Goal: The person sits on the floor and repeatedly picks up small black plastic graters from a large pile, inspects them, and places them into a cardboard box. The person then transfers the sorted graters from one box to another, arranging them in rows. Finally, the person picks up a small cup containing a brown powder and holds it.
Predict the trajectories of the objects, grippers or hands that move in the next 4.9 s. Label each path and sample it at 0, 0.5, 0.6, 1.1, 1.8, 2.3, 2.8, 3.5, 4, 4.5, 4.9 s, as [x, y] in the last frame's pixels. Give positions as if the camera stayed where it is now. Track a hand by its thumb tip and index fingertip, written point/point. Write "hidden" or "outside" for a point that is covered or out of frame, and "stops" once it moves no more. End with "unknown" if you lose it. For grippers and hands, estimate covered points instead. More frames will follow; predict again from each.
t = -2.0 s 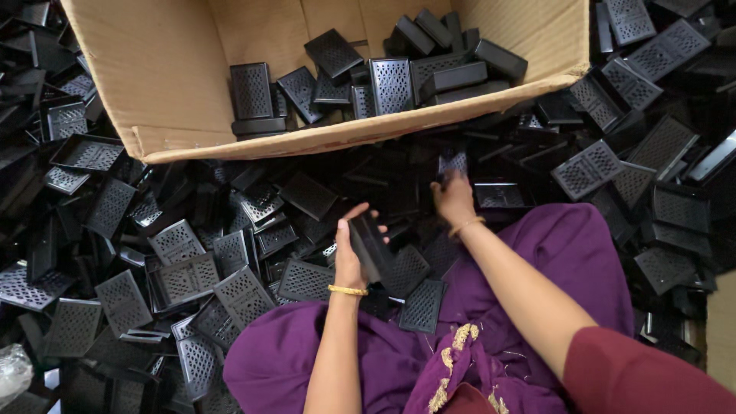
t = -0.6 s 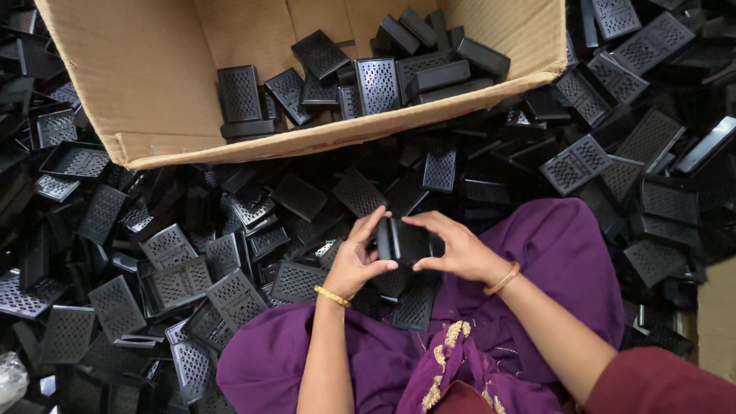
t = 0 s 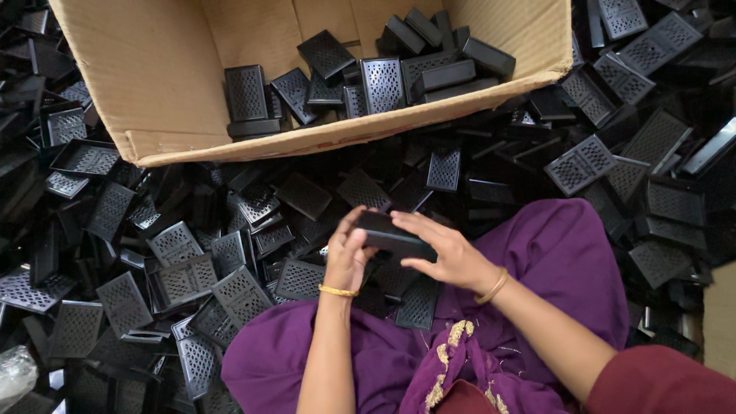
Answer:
black plastic grater: [393, 236] [387, 187] [414, 95] [433, 43] stops
black plastic grater: hidden hidden hidden hidden [407, 243] [336, 234] [351, 243] [388, 229] [392, 233] [393, 236] [380, 235]
left hand: [363, 233]/[365, 208] [317, 232]/[331, 198] [313, 225]/[322, 196] [346, 218]/[350, 205] [391, 237]/[391, 214] [300, 228]/[318, 210] [315, 223]/[331, 207] [401, 247]/[383, 203] [404, 256]/[388, 201] [385, 237]/[379, 210] [349, 222]/[361, 221]
right hand: [407, 266]/[398, 221] [436, 200]/[414, 172] [463, 145]/[474, 90] [469, 221]/[464, 198] [423, 221]/[415, 224] [387, 209]/[391, 175] [392, 216]/[393, 207] [397, 218]/[401, 226] [400, 259]/[397, 208] [391, 264]/[390, 200] [404, 249]/[393, 223]

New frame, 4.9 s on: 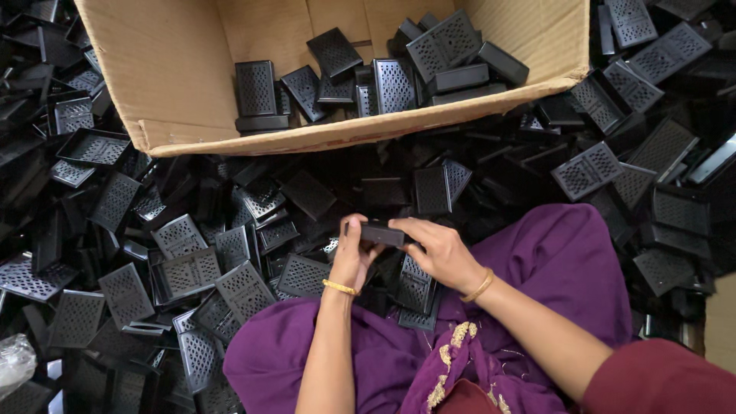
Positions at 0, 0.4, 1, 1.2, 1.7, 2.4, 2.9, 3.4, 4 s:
black plastic grater: [382, 235] [382, 236] [378, 85] [349, 116] stops
black plastic grater: hidden hidden hidden hidden [364, 214] [337, 248] [352, 239] [374, 223] [378, 234]
left hand: [351, 221]/[363, 221] [352, 226]/[366, 228] [321, 217]/[328, 209] [331, 221]/[338, 212] [360, 224]/[347, 199] [289, 227]/[312, 205] [327, 221]/[321, 199] [379, 239]/[359, 197] [379, 244]/[369, 205]
right hand: [406, 250]/[396, 223] [407, 253]/[397, 219] [422, 153]/[424, 119] [375, 211]/[363, 185] [385, 225]/[382, 217] [400, 250]/[393, 228] [376, 213]/[378, 193] [391, 257]/[381, 208] [387, 267]/[377, 216]

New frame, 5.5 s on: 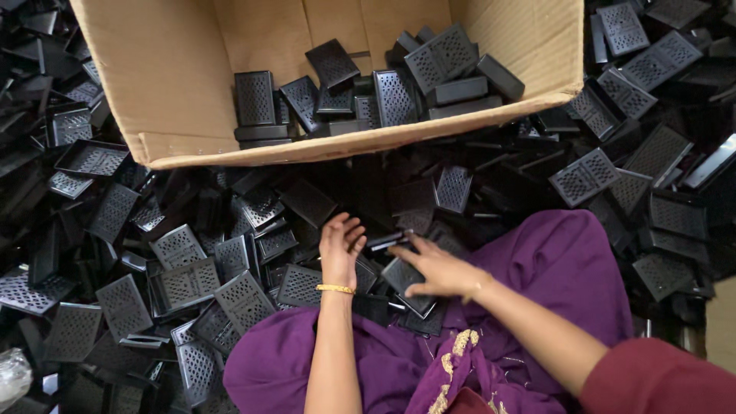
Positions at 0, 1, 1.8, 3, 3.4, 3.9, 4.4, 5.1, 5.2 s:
black plastic grater: hidden hidden [379, 238] [365, 252] [388, 233] [387, 236] [376, 237] [424, 63] [404, 78]
left hand: [336, 223]/[344, 216] [334, 224]/[340, 218] [358, 229]/[368, 222] [362, 229]/[353, 206] [389, 253]/[371, 204] [364, 231]/[366, 212] [349, 227]/[363, 226] [331, 223]/[342, 212] [335, 223]/[346, 212]
right hand: [403, 286]/[389, 242] [427, 331]/[389, 289] [410, 266]/[393, 254] [415, 219]/[406, 180] [392, 260]/[386, 215] [386, 261]/[386, 210] [400, 254]/[392, 221] [428, 141]/[437, 82] [439, 150]/[439, 119]

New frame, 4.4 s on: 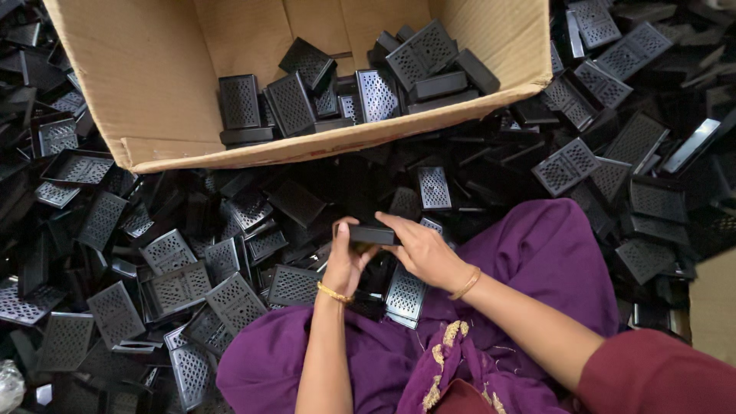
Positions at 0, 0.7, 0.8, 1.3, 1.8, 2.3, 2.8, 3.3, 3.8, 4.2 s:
open cardboard box: [308, 76] [308, 76] [312, 75] [327, 130] [325, 154] [324, 151] [335, 152] stops
black plastic grater: [368, 235] [406, 60] [388, 75] hidden hidden hidden hidden hidden hidden hidden
left hand: [341, 226]/[355, 224] [323, 223]/[334, 211] [327, 222]/[338, 211] [333, 247]/[337, 230] [330, 257]/[335, 241] [425, 294]/[433, 271] [323, 216]/[317, 201] [330, 228]/[320, 211] [314, 234]/[321, 209] [278, 246]/[300, 217]
right hand: [392, 249]/[383, 217] [413, 137]/[419, 78] [425, 145]/[423, 115] [500, 201]/[489, 186] [492, 216]/[485, 200] [482, 226]/[473, 208] [424, 146]/[446, 87] [409, 88]/[427, 37] [373, 179]/[391, 107] [339, 242]/[338, 199]

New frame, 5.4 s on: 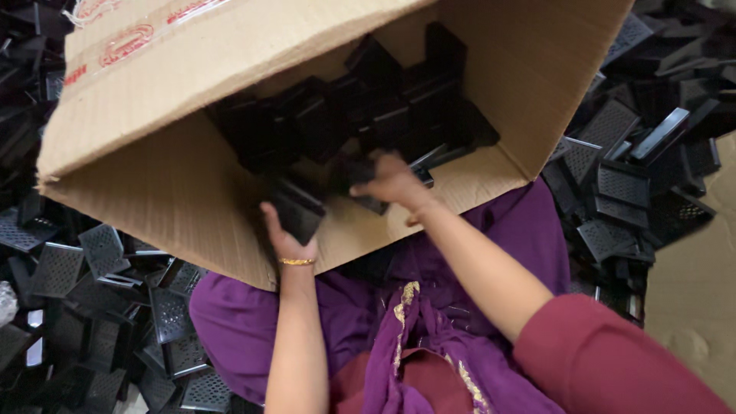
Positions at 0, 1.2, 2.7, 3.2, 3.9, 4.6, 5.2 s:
stack of black plastic graters: [296, 207] [349, 208] [355, 208] [351, 209] [344, 205] [348, 215] [351, 213]
left hand: [264, 205]/[280, 182] [307, 193]/[329, 169] [329, 179]/[336, 157] [328, 154]/[336, 151] [303, 166]/[320, 154] [299, 186]/[329, 169] [305, 192]/[341, 176]
right hand: [350, 193]/[369, 158] [364, 235]/[336, 156] [372, 232]/[335, 162] [370, 236]/[334, 163] [365, 231]/[343, 163] [366, 238]/[313, 176] [366, 244]/[314, 193]

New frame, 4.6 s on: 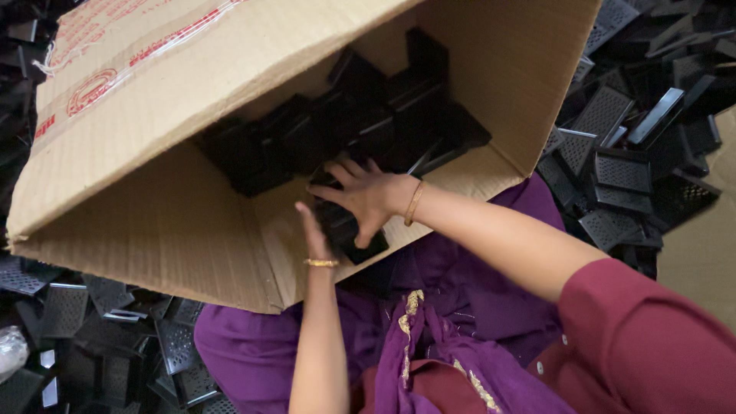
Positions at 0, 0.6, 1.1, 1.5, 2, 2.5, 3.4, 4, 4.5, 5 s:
stack of black plastic graters: [348, 224] [352, 222] [348, 216] [604, 171] outside outside [728, 243] [654, 271] [639, 250] hidden
left hand: [297, 201]/[326, 179] [303, 206]/[339, 185] [281, 209]/[305, 183] [269, 200]/[286, 181] [255, 178]/[273, 165] [249, 181]/[270, 167] [432, 199]/[414, 190] [624, 278]/[701, 301] [618, 273]/[700, 297] [631, 280]/[719, 306]
right hand: [368, 247]/[309, 190] [369, 253]/[312, 206] [360, 256]/[320, 209] [610, 240]/[661, 148] outside outside/[715, 217] [699, 199]/[684, 215] [666, 299]/[670, 288] [605, 267]/[629, 249] [687, 264]/[680, 264]

